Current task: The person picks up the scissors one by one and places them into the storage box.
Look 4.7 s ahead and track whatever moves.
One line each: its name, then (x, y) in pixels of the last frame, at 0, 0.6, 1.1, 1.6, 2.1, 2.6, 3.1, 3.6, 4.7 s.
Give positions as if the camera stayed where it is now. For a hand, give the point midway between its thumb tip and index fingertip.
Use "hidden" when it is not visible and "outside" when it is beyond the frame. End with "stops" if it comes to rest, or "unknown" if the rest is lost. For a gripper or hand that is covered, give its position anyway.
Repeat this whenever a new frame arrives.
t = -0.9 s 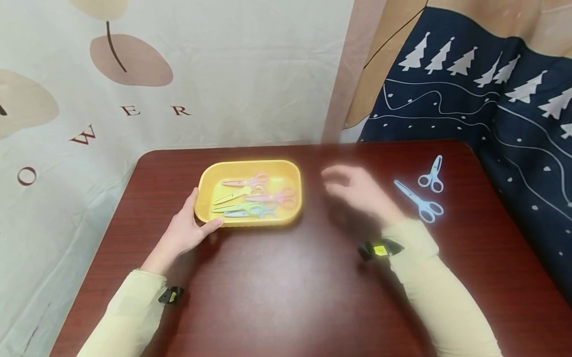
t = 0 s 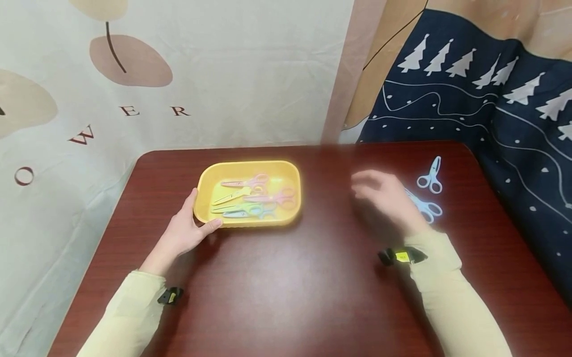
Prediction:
right hand: (345, 183) (366, 185) (386, 189) (402, 192) (416, 197) (425, 199) (428, 203) (422, 206) (422, 207)

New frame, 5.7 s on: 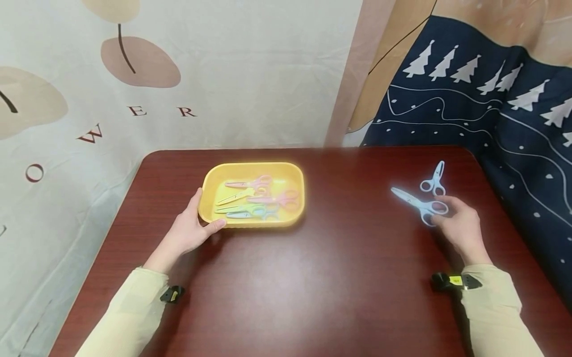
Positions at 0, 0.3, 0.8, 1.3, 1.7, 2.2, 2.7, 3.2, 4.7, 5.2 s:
light blue scissors: (421, 205) (418, 204) (411, 202) (401, 200) (392, 198) (381, 194) (372, 190) (361, 185) (321, 177) (310, 174)
right hand: (426, 207) (423, 206) (415, 202) (404, 198) (395, 194) (385, 190) (377, 186) (364, 181) (323, 172) (311, 168)

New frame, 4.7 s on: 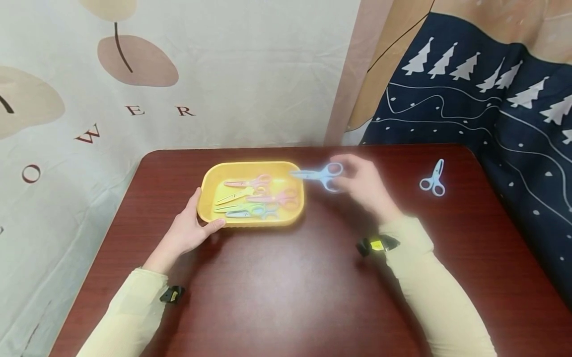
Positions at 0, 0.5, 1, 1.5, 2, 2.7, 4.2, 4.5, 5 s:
light blue scissors: (320, 176) (309, 174) (296, 173) (286, 174) (276, 177) (265, 182) (253, 191) stops
right hand: (322, 171) (310, 167) (298, 167) (287, 168) (278, 171) (267, 177) (261, 186) (264, 183) (278, 172)

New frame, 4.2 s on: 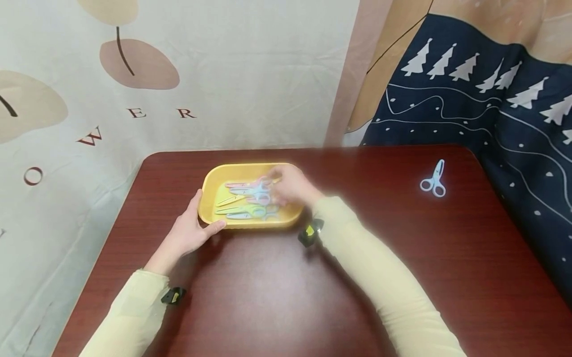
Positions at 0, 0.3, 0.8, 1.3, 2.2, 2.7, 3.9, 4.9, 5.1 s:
right hand: (261, 187) (264, 185) (278, 173) (299, 166) (332, 166) (352, 170) (410, 170) (428, 176) (429, 177)

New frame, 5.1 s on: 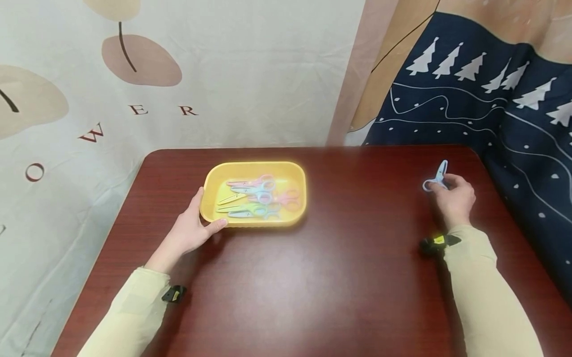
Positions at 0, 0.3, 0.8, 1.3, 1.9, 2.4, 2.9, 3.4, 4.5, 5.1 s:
light blue scissors: (439, 178) (439, 178) (439, 177) (438, 176) (435, 175) (434, 176) (431, 173) (423, 171) (406, 164) (394, 162)
right hand: (432, 177) (431, 178) (429, 181) (428, 181) (426, 180) (427, 181) (430, 176) (422, 172) (404, 165) (394, 163)

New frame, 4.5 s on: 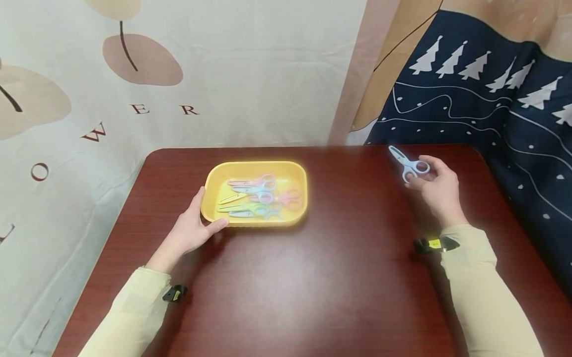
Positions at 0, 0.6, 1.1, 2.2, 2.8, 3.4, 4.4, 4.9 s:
light blue scissors: (408, 165) (396, 162) (388, 159) (352, 159) (333, 165) (314, 170) (284, 178) (271, 186)
right hand: (406, 165) (396, 163) (388, 161) (353, 159) (333, 166) (314, 171) (283, 177) (269, 183)

